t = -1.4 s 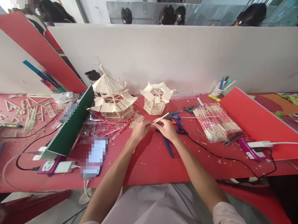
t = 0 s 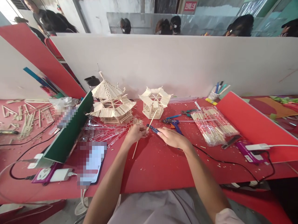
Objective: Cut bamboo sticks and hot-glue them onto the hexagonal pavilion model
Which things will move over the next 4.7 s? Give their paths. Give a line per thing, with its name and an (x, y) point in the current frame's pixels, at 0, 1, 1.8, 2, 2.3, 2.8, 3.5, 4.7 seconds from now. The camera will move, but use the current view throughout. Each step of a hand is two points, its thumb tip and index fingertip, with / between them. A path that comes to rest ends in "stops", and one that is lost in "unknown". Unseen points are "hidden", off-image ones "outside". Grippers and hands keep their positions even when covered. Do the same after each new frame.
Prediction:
blue-handled cutting pliers: (156, 131) (153, 132) (157, 131) (156, 133) (155, 134) (154, 134) (155, 135) (169, 144)
short bamboo stick: (151, 121) (151, 123) (153, 124) (152, 124) (150, 125) (151, 123) (151, 124) (153, 130)
left hand: (150, 132)/(148, 133) (147, 132)/(147, 135) (148, 135)/(147, 131) (149, 133)/(151, 122) (151, 135)/(154, 127) (150, 135)/(154, 127) (151, 136)/(155, 127) (152, 147)/(155, 138)
right hand: (159, 132)/(155, 132) (154, 134)/(153, 135) (158, 133)/(162, 136) (158, 135)/(162, 137) (156, 135)/(162, 139) (156, 136)/(161, 138) (157, 136)/(162, 138) (157, 134)/(158, 135)

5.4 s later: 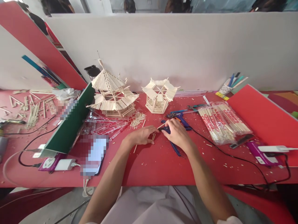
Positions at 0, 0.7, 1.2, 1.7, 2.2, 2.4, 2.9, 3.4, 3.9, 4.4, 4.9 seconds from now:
short bamboo stick: (160, 127) (156, 127) (161, 118) (159, 119) (163, 119) (163, 120) (161, 118) (160, 117) (159, 118) (161, 115) (161, 116)
left hand: (153, 143)/(159, 133) (151, 140)/(157, 132) (158, 134)/(162, 124) (157, 128)/(161, 125) (157, 128)/(161, 128) (155, 130)/(161, 129) (155, 128)/(161, 127) (155, 127)/(159, 126) (154, 125)/(157, 127) (156, 127)/(162, 121) (158, 128)/(162, 122)
right hand: (163, 129)/(166, 128) (167, 131)/(170, 129) (155, 129)/(158, 124) (160, 123)/(163, 121) (160, 124)/(163, 121) (159, 124)/(163, 121) (158, 125)/(160, 122) (157, 128)/(158, 125) (156, 128)/(157, 125) (161, 123)/(163, 120) (159, 125)/(162, 122)

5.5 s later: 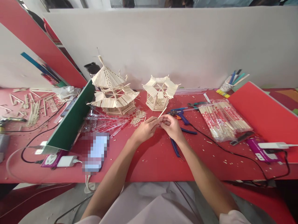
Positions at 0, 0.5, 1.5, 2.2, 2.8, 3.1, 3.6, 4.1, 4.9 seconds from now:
short bamboo stick: (161, 114) (151, 121) (159, 116) (158, 119) (160, 118) stops
left hand: (156, 125)/(164, 118) (150, 130)/(154, 125) (153, 132)/(160, 118) (101, 142)/(108, 125) (91, 145)/(99, 132) (83, 149)/(91, 137) (81, 153)/(90, 139) (79, 153)/(88, 138) (129, 135)/(135, 132)

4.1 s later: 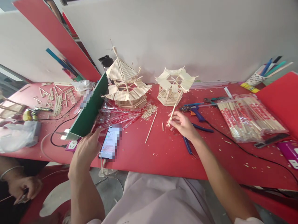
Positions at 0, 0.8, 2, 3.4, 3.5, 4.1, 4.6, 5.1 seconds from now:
short bamboo stick: (172, 114) (173, 114) (177, 112) (180, 111) (180, 110) (177, 111) stops
left hand: (95, 141)/(102, 128) (141, 128)/(146, 125) (166, 122)/(167, 124) (158, 115)/(160, 117) (149, 111)/(153, 111) (167, 121)/(171, 115) (167, 119)/(171, 119) (167, 119)/(171, 118)
right hand: (168, 120)/(169, 117) (169, 119)/(171, 116) (170, 119)/(172, 116) (173, 115)/(175, 113) (173, 115)/(176, 113) (171, 116)/(174, 113) stops

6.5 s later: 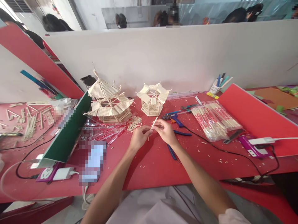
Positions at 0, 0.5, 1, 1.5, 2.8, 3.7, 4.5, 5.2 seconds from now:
blue-handled cutting pliers: (171, 141) (171, 141) (171, 141) (171, 141) (171, 141) (165, 130) (157, 128) (153, 126)
short bamboo stick: (154, 123) (154, 124) (154, 125) (154, 125) (155, 126) (148, 118) (149, 121) (149, 121)
left hand: (153, 130)/(154, 130) (153, 131)/(155, 130) (152, 131)/(154, 130) (152, 131)/(154, 130) (152, 131)/(153, 132) (151, 125)/(148, 127) stops
right hand: (152, 127)/(153, 124) (152, 128)/(153, 125) (151, 128)/(153, 127) (151, 128)/(152, 127) (151, 128)/(153, 125) (168, 135)/(168, 129) (163, 130)/(157, 126) (159, 128)/(154, 126)

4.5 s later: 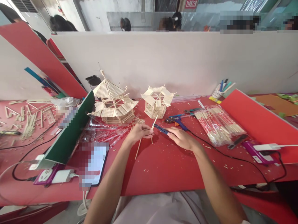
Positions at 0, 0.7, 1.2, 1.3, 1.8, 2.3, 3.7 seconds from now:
short bamboo stick: (154, 123) (154, 123) (154, 125) (154, 124) (154, 124) (157, 123) (148, 125)
left hand: (156, 131)/(153, 132) (156, 130)/(153, 132) (157, 131)/(153, 132) (157, 131)/(153, 132) (157, 132)/(153, 133) (152, 136)/(149, 137) (149, 133)/(151, 128)
right hand: (168, 133)/(161, 129) (164, 130)/(158, 129) (165, 131)/(158, 130) (164, 131)/(158, 131) (162, 132)/(162, 135) (166, 129)/(167, 133) (166, 132)/(173, 134)

